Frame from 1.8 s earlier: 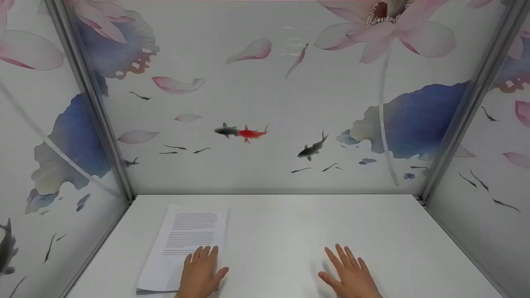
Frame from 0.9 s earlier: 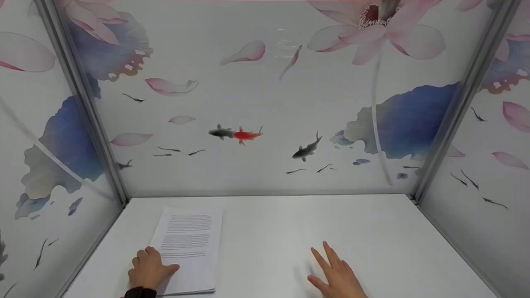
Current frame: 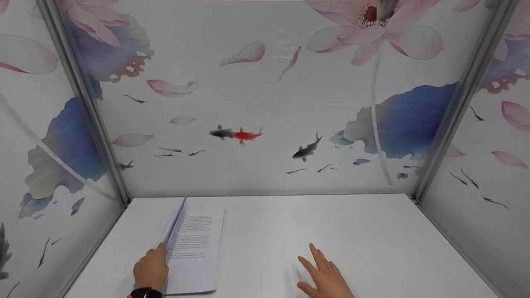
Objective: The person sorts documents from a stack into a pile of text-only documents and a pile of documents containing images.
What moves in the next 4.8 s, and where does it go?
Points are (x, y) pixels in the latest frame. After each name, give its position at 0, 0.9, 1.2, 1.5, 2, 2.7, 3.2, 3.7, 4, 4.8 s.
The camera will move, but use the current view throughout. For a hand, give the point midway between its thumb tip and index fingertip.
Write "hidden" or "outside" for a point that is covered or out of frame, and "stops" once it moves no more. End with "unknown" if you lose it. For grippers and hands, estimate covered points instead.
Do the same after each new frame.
printed text document: (189, 247) (191, 234) (209, 235) (228, 233) (257, 233) (278, 234) (291, 239) (305, 242) (309, 245) (329, 244)
left hand: (168, 254) (164, 243) (181, 241) (201, 242) (229, 240) (254, 243) (270, 247) (285, 251) (288, 262) (310, 278)
right hand: (302, 269) (294, 272) (295, 271) (295, 272) (296, 263) (311, 252) (327, 252) (343, 253) (350, 253) (375, 254)

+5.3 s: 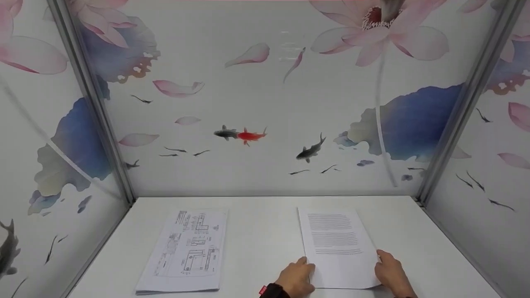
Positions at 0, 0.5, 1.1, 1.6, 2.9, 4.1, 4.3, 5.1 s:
left hand: (318, 279) (315, 278) (284, 258) (246, 252) (177, 267) (177, 267) (186, 264) (212, 273)
right hand: (382, 257) (380, 261) (376, 256) (339, 255) unknown

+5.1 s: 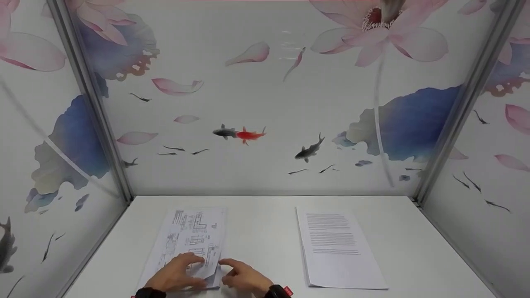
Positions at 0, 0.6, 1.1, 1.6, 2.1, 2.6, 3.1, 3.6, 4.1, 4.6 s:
technical drawing sheet: (187, 245) (193, 238) (205, 242) (218, 247) (232, 245) (233, 244) (254, 231) (262, 245) stops
left hand: (211, 272) (199, 246) (223, 251) (249, 271) (265, 269) (266, 259) (229, 244) (242, 255) (241, 265) (240, 269)
right hand: (225, 272) (224, 271) (234, 254) (253, 253) (256, 255) (265, 257) (289, 245) (295, 253) (296, 265) (297, 263)

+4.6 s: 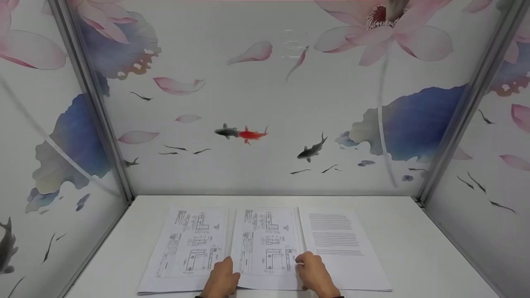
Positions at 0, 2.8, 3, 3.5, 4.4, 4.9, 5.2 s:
left hand: (242, 270) (171, 268) (170, 271) (170, 269) (175, 258) (191, 257) (191, 258)
right hand: (299, 264) (218, 285) (218, 278) (218, 280) (220, 274) (226, 259) (230, 260)

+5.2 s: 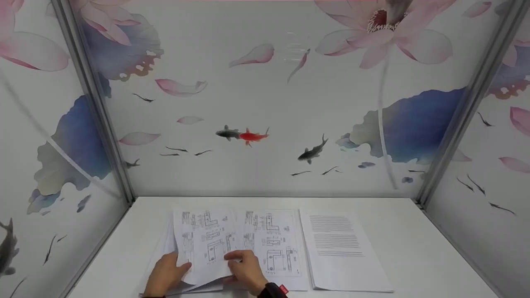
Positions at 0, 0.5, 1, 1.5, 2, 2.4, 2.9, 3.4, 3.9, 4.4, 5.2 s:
technical drawing sheet: (205, 245) (210, 241) (212, 243) (209, 243) (207, 243) (206, 245) (210, 235) (230, 220) (244, 220) (264, 233) (268, 247)
left hand: (192, 260) (182, 258) (185, 252) (180, 257) (182, 255) (186, 255) (184, 243) (202, 237) (220, 240) (237, 254) (242, 270)
right hand: (232, 262) (250, 252) (238, 263) (242, 250) (240, 255) (238, 257) (242, 252) (265, 243) (283, 242) (299, 248) (305, 265)

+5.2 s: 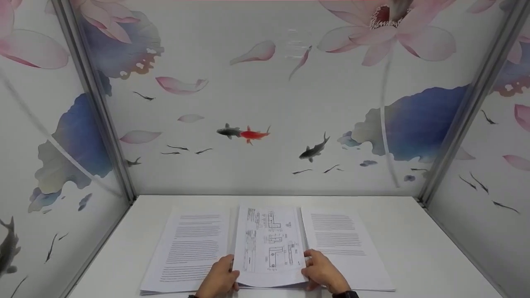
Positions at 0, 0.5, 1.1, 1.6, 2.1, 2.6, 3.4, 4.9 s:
printed text document: (190, 248) (190, 248) (190, 248) (190, 248) (190, 248) (190, 248) (194, 249) (199, 217)
left hand: (244, 269) (243, 269) (242, 267) (226, 258) (191, 252) (166, 269) (174, 259) (167, 232)
right hand: (307, 264) (311, 267) (305, 263) (272, 267) (229, 273) (223, 275) (227, 279) (235, 249)

